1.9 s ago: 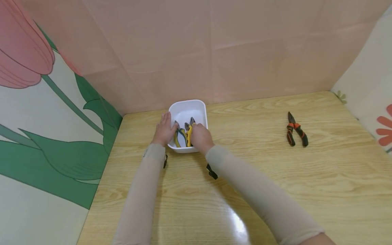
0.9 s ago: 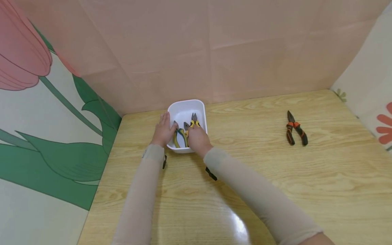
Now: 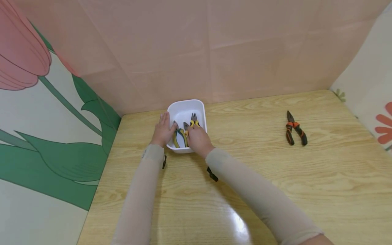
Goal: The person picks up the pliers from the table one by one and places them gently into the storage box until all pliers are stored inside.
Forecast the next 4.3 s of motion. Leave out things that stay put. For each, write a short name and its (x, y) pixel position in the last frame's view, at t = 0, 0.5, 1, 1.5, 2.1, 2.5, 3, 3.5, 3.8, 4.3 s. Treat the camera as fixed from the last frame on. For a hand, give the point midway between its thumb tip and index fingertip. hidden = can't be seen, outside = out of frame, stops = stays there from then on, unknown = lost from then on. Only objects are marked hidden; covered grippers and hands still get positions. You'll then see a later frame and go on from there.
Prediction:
right hand: (196, 133) (194, 134) (194, 135) (197, 137) (206, 132) (213, 125) (224, 120) (235, 116) (245, 113) (261, 111)

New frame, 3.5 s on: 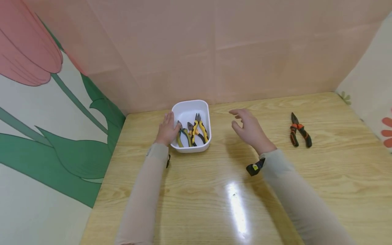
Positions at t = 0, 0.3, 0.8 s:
right hand: (239, 116) (249, 114) (266, 112)

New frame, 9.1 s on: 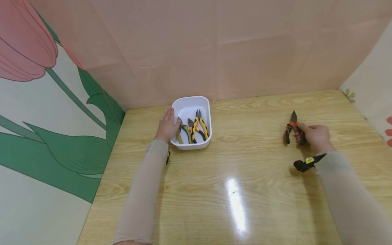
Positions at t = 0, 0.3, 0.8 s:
orange and black long-nose pliers: (293, 127) (289, 125) (285, 119)
right hand: (303, 125) (299, 123) (295, 118)

